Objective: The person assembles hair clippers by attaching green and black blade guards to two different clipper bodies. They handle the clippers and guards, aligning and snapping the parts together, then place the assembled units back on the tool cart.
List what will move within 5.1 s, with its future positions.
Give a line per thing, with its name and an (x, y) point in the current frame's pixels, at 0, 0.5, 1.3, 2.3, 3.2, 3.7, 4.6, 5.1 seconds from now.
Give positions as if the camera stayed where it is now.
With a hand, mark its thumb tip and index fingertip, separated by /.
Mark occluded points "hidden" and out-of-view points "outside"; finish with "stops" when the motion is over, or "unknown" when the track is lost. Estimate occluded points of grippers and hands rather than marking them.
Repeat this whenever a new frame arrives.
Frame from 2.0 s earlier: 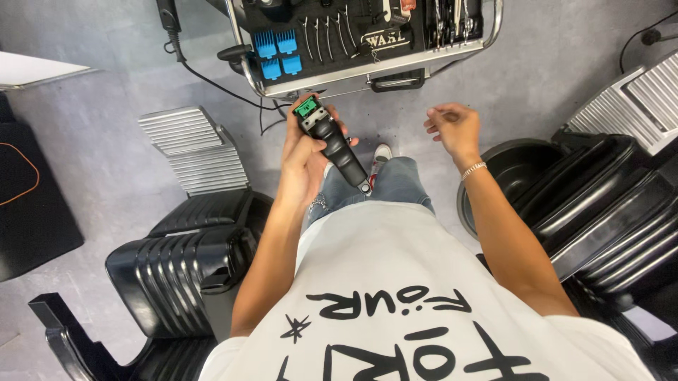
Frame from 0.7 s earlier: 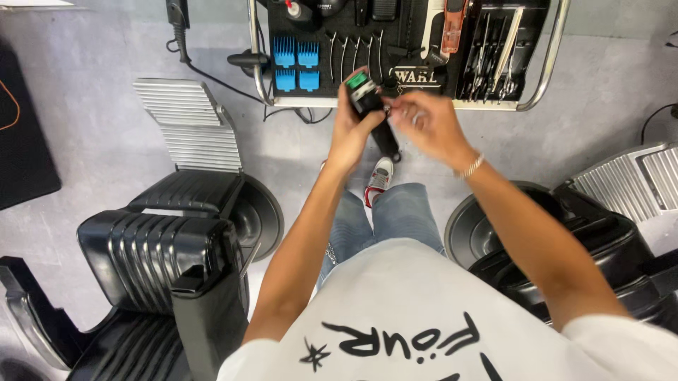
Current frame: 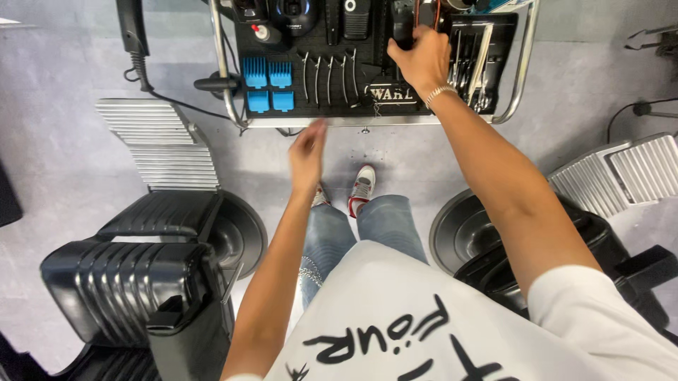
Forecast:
black hair clipper body: (403, 21) (408, 10) (405, 39) (405, 39) (405, 39) (405, 39) hidden hidden
small black clipper blade: hidden hidden hidden (419, 69) (379, 173) (353, 181) (338, 212) (376, 270)
small black cleaning brush: hidden hidden hidden hidden (426, 108) (426, 108) (424, 76) (403, 327)
left hand: (323, 130)/(324, 125) (284, 222)/(282, 225) (298, 211)/(297, 198) (320, 189)/(319, 178) (370, 170)/(372, 165) (348, 177)/(345, 170) (331, 207)/(329, 198) (366, 255)/(363, 249)
right hand: (387, 36)/(406, 40) (389, 20)/(414, 21) (404, 22)/(422, 26) (394, 80)/(409, 90) (381, 185)/(387, 162) (386, 172)/(392, 165) (424, 79)/(431, 75) (393, 299)/(410, 306)

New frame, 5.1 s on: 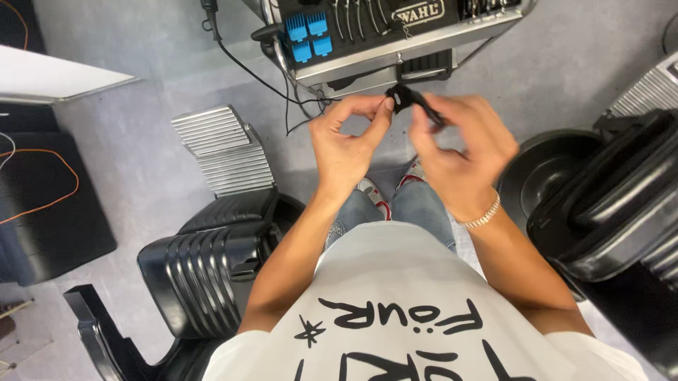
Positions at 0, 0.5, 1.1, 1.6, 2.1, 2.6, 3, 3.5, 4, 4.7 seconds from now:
small black clipper blade: (397, 98) (407, 87) (399, 80) (396, 75) (391, 74) (422, 154) (428, 168) (425, 168) (424, 171) (416, 104)
small black cleaning brush: (426, 107) (435, 118) (439, 115) (437, 110) (434, 105) (467, 137) (450, 144) (452, 162) (463, 158) (451, 128)
left hand: (389, 105)/(385, 101) (402, 93)/(396, 88) (390, 86)/(386, 80) (388, 80)/(381, 72) (383, 83)/(375, 79) (391, 143)/(412, 158) (391, 161)/(414, 174) (396, 165)/(412, 175) (387, 174)/(411, 179) (407, 116)/(400, 109)
right hand: (416, 107)/(431, 95) (421, 114)/(435, 107) (424, 113)/(436, 109) (418, 104)/(432, 106) (419, 98)/(430, 89) (472, 138)/(449, 140) (484, 126)/(459, 131) (488, 158)/(460, 149) (488, 155)/(457, 151) (438, 124)/(457, 116)

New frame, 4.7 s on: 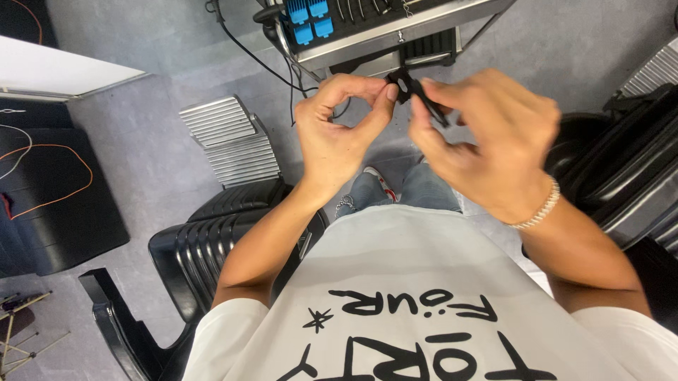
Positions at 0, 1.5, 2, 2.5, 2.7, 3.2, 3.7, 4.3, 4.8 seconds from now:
small black clipper blade: (400, 85) (417, 102) (403, 98) (391, 91) (393, 96) (392, 88) (368, 66) (382, 61) (415, 51)
small black cleaning brush: (429, 105) (431, 126) (463, 91) (418, 122) (409, 113) (426, 103) (471, 78) (442, 28) (446, 9)
left hand: (392, 98)/(384, 90) (393, 116)/(383, 90) (396, 114)/(386, 107) (384, 103)/(374, 98) (385, 107)/(378, 102) (383, 102)/(375, 94) (363, 66)/(363, 64) (383, 48)/(383, 52) (423, 36)/(420, 31)
right hand: (419, 103)/(436, 93) (439, 110)/(438, 113) (459, 100)/(486, 64) (412, 112)/(413, 101) (420, 114)/(418, 104) (418, 105)/(419, 89) (469, 81)/(470, 76) (441, 30)/(444, 25) (420, 19)/(424, 40)

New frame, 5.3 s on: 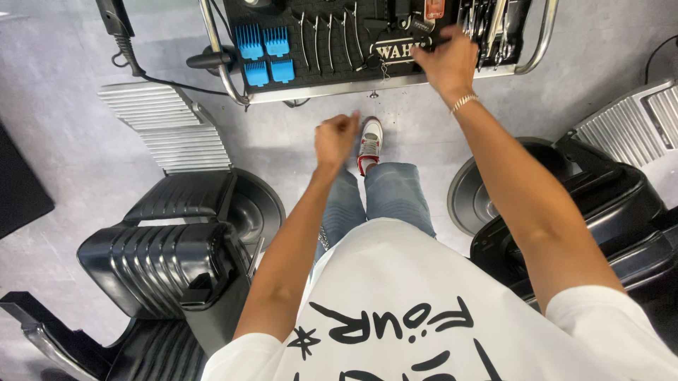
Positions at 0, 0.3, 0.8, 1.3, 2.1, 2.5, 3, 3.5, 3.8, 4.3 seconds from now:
black hair clipper body: (403, 6) (403, 6) (403, 6) outside (392, 151) (302, 164) (302, 168) (295, 165) (302, 172) (327, 230)
red clipper housing cover: (434, 7) (434, 7) (434, 7) (434, 7) (434, 7) (434, 7) outside outside (402, 12) (351, 240)
left hand: (360, 114)/(356, 122) (330, 124)/(324, 127) (348, 98)/(342, 86) (337, 110)/(336, 96) (358, 130)/(385, 95) (273, 158)/(294, 130) (276, 158)/(311, 138) (274, 160)/(304, 137) (282, 156)/(311, 131) (316, 189)/(342, 165)
right hand: (412, 44)/(438, 37) (411, 26)/(435, 35) (407, 4)/(423, 6) outside (426, 132)/(382, 160) (410, 122)/(413, 117) outside outside (406, 37)/outside (376, 246)/(371, 201)

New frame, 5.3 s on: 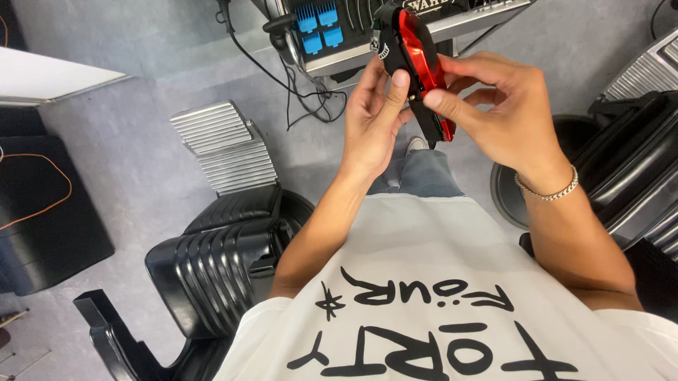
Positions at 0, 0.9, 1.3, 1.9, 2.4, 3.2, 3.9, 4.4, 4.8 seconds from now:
black hair clipper body: (408, 80) (436, 80) (433, 79) (419, 83) (418, 78) (414, 85) (350, 104) (353, 94) (356, 88)
red clipper housing cover: (426, 71) (456, 69) (453, 70) (433, 66) (429, 62) (427, 90) (356, 79) (359, 47) (359, 38)
left hand: (398, 78)/(404, 53) (430, 78)/(421, 37) (429, 75)/(422, 38) (413, 56)/(424, 29) (413, 41)/(430, 30) (435, 86)/(438, 44) (352, 93)/(360, 89) (358, 80)/(364, 82) (360, 74)/(368, 75)
right hand: (432, 97)/(435, 61) (464, 79)/(462, 52) (455, 86)/(455, 49) (468, 75)/(460, 67) (464, 88)/(442, 111) (436, 140)/(432, 125) (424, 76)/(423, 74) (411, 29)/(410, 25) (409, 32)/(406, 33)

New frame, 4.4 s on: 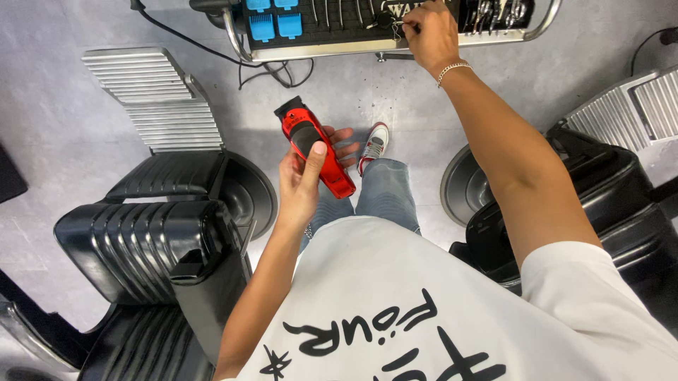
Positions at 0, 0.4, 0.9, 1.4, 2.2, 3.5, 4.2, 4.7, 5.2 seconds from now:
black hair clipper body: (314, 151) (317, 146) (319, 148) (314, 142) (328, 228) (315, 228) (314, 226) (319, 216) (330, 199)
red clipper housing cover: (317, 152) (322, 147) (324, 149) (318, 141) (329, 235) (319, 227) (319, 225) (323, 216) (334, 198)
small metal screw: hidden hidden hidden hidden (425, 301) (403, 275) (396, 276) (401, 249) (405, 233)
left hand: (320, 142)/(331, 129) (324, 138)/(337, 125) (326, 139)/(339, 126) (312, 128)/(332, 113) (316, 241)/(343, 183) (315, 231)/(324, 181) (314, 227)/(334, 181) (318, 220)/(332, 173) (332, 200)/(349, 159)
right hand: (407, 26)/(407, 22) (404, 29)/(400, 29) (404, 28)/(407, 24) (448, 57)/(443, 60) (416, 289)/(446, 313) (413, 268)/(413, 282) (396, 266)/(410, 278) (411, 254)/(415, 256) (410, 239)/(420, 244)

